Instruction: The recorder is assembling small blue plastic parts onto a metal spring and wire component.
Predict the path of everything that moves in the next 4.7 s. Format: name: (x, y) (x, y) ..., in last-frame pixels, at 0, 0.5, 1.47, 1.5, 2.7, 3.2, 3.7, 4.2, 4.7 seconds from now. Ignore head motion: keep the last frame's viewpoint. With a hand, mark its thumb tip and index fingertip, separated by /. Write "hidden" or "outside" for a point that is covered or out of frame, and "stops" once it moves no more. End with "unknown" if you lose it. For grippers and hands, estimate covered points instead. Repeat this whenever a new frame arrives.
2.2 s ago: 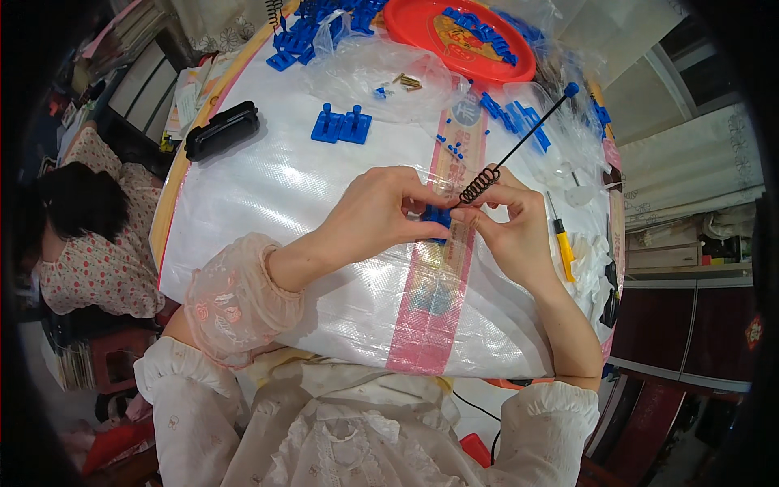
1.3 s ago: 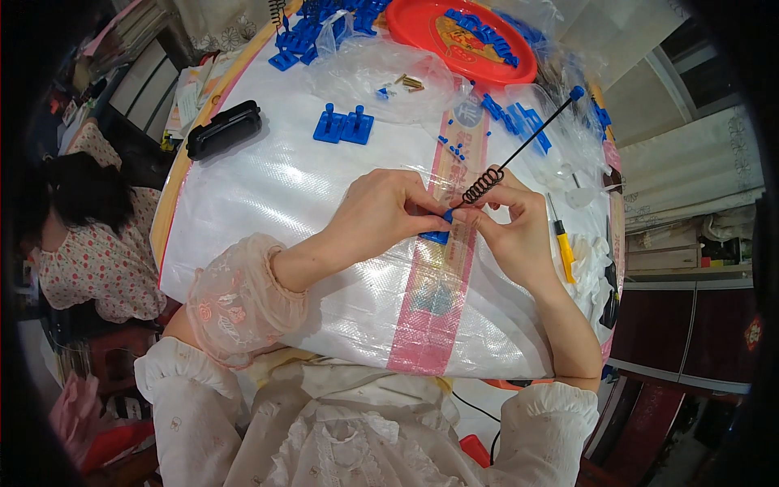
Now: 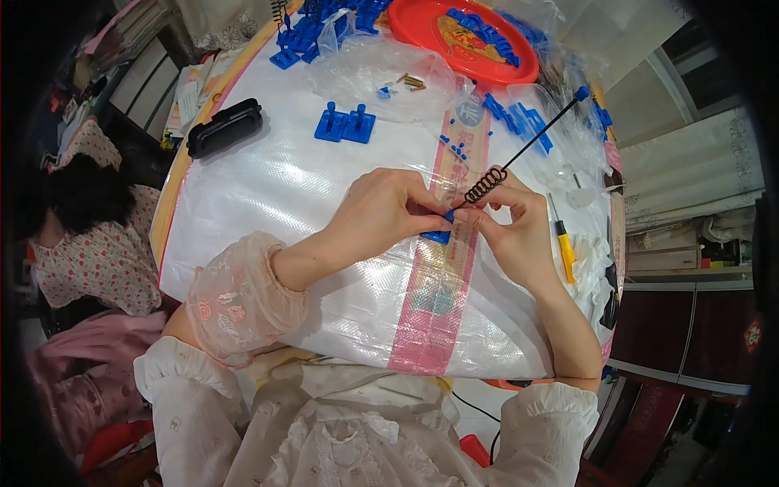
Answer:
black coiled spring wire with blue tip: (489, 181) (489, 182) (489, 183) (490, 182) (478, 190) (475, 191) (474, 191) (474, 193) (499, 176)

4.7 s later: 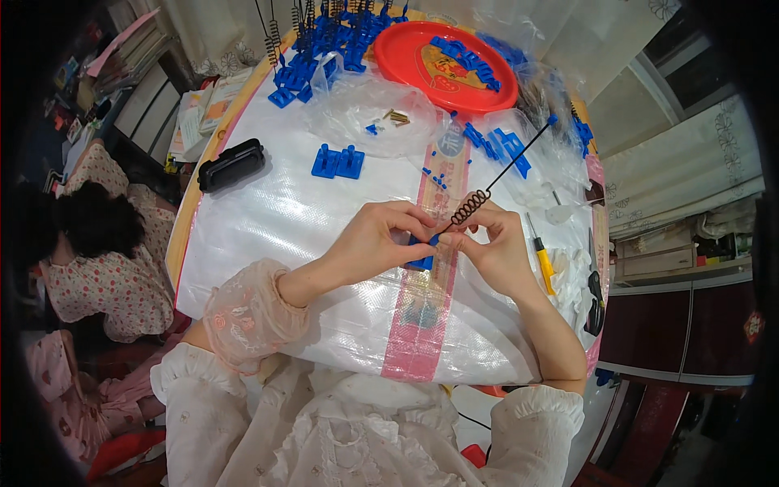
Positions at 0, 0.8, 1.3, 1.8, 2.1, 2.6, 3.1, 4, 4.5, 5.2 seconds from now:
black coiled spring wire with blue tip: (473, 203) (478, 183) (479, 182) (475, 183) (475, 184) (482, 189) (471, 207) (454, 221) (456, 223) (449, 224)
blue plastic base with post: (421, 261) (417, 268) (421, 272) (426, 276) (426, 277) (418, 271) (419, 263) stops
left hand: (428, 254)/(428, 244) (434, 256)/(430, 260) (430, 259)/(437, 260) (432, 263)/(443, 269) (430, 263)/(441, 268) (429, 262)/(429, 257) (425, 255)/(429, 247) stops

